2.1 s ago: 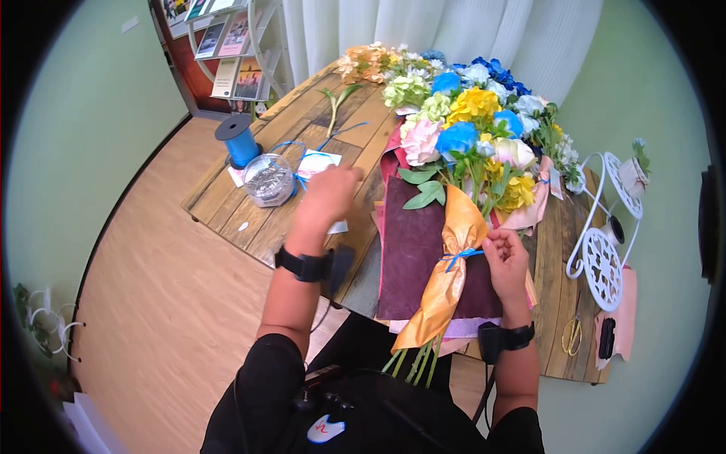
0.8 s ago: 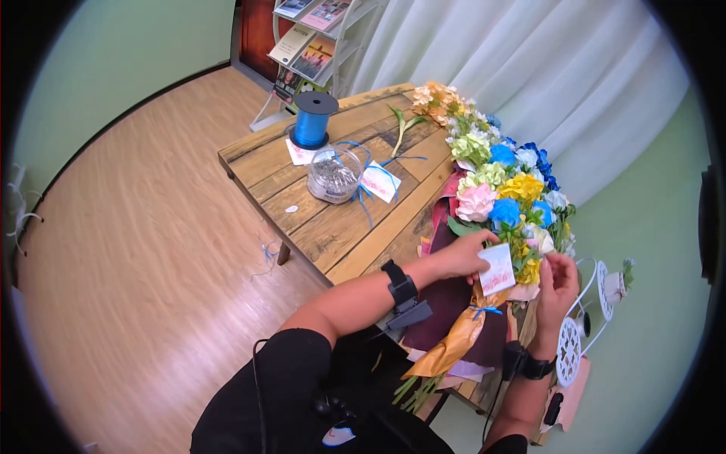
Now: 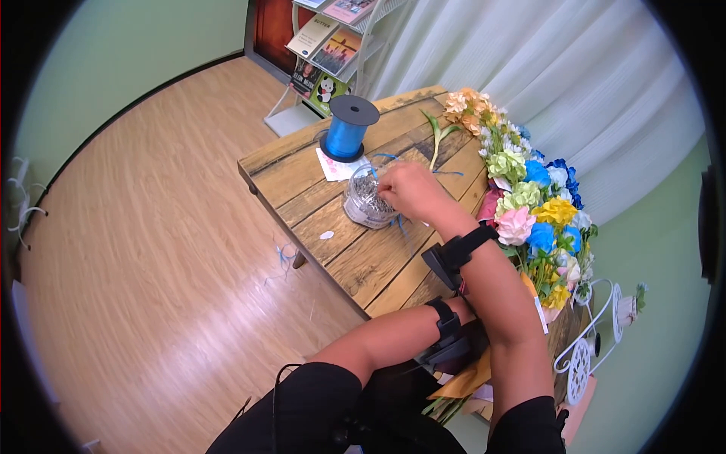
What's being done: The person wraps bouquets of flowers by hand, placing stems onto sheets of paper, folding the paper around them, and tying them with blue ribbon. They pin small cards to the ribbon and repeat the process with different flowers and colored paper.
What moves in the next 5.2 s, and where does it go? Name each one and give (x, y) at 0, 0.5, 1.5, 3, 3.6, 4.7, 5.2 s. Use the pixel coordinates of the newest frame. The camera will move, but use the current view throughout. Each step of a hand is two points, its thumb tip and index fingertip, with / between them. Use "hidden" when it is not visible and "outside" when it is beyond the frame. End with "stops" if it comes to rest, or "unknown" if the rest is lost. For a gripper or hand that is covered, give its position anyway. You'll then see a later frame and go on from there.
small white card with pink print: (540, 314) (541, 316) (533, 317) (528, 323) (529, 326) stops
small metal safety pin: hidden hidden hidden (561, 303) (543, 300) (538, 306) (540, 306)
left hand: (513, 309)/(520, 309) (515, 299)/(526, 293) (520, 317)/(529, 305) (521, 319)/(532, 311) (522, 329)/(541, 320) (523, 344)/(542, 323) (524, 343)/(541, 324)
right hand: (385, 193)/(384, 193) (388, 184)/(384, 174) (391, 192)/(389, 195) (569, 303)/(567, 295) (546, 303)/(547, 297) stops

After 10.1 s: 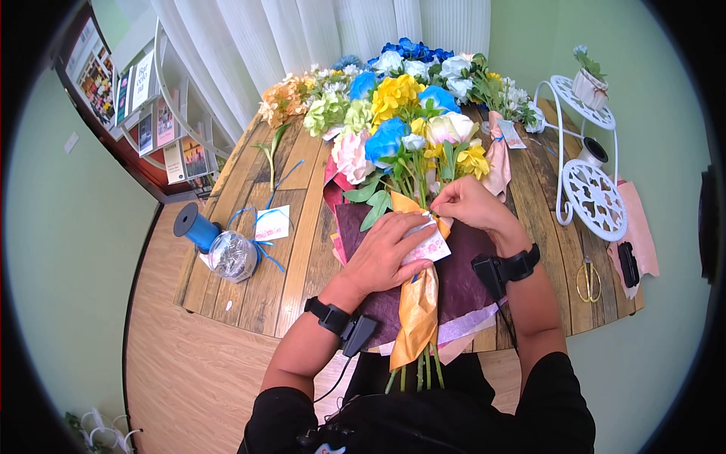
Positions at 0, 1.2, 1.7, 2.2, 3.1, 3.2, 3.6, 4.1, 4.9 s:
mixed bouquet wrapped in orange paper: (411, 190) (413, 184) (418, 178) (416, 179) (397, 198) (398, 202) (399, 196) (360, 97) (263, 128)
small white card with pink print: hidden (423, 242) (420, 241) (423, 241) (411, 246) (409, 251) (414, 239) (388, 160) (262, 128)
right hand: (438, 209)/(435, 209) (435, 202)/(436, 206) (433, 202)/(432, 205) (436, 208)/(437, 208) (433, 275)/(444, 264) (421, 290)/(433, 269) (411, 278)/(410, 262) (390, 221)/(390, 180) (263, 158)/(266, 155)

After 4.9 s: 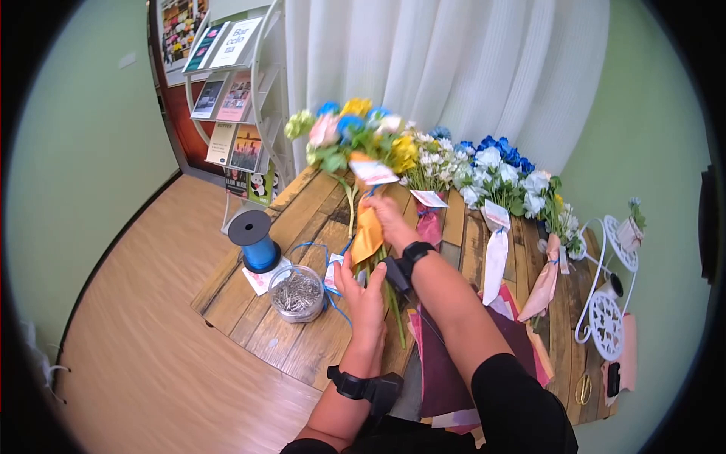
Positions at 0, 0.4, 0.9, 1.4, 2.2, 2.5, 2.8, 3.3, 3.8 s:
mixed bouquet wrapped in orange paper: (363, 168) (357, 180) stops
small white card with pink print: (373, 173) (353, 191) stops
stack of wrapping paper with maroon top sheet: (463, 361) (463, 361) (478, 357) (479, 363) (483, 370) (483, 370) (480, 371) (485, 368) (485, 368)
left hand: (382, 265)/(352, 252) (394, 270)/(372, 258) (416, 285)/(388, 263) (449, 319)/(447, 297) (455, 326)/(444, 306) (452, 324)/(442, 316) (454, 313)/(449, 301) (483, 393)/(499, 331) unknown
right hand: (363, 204)/(363, 201) (360, 212)/(364, 219) (491, 346)/(494, 307) (501, 381)/(506, 345) (534, 371)/(545, 349) (543, 360)/(547, 343) (541, 362)/(547, 346) (496, 402)/(507, 342) unknown

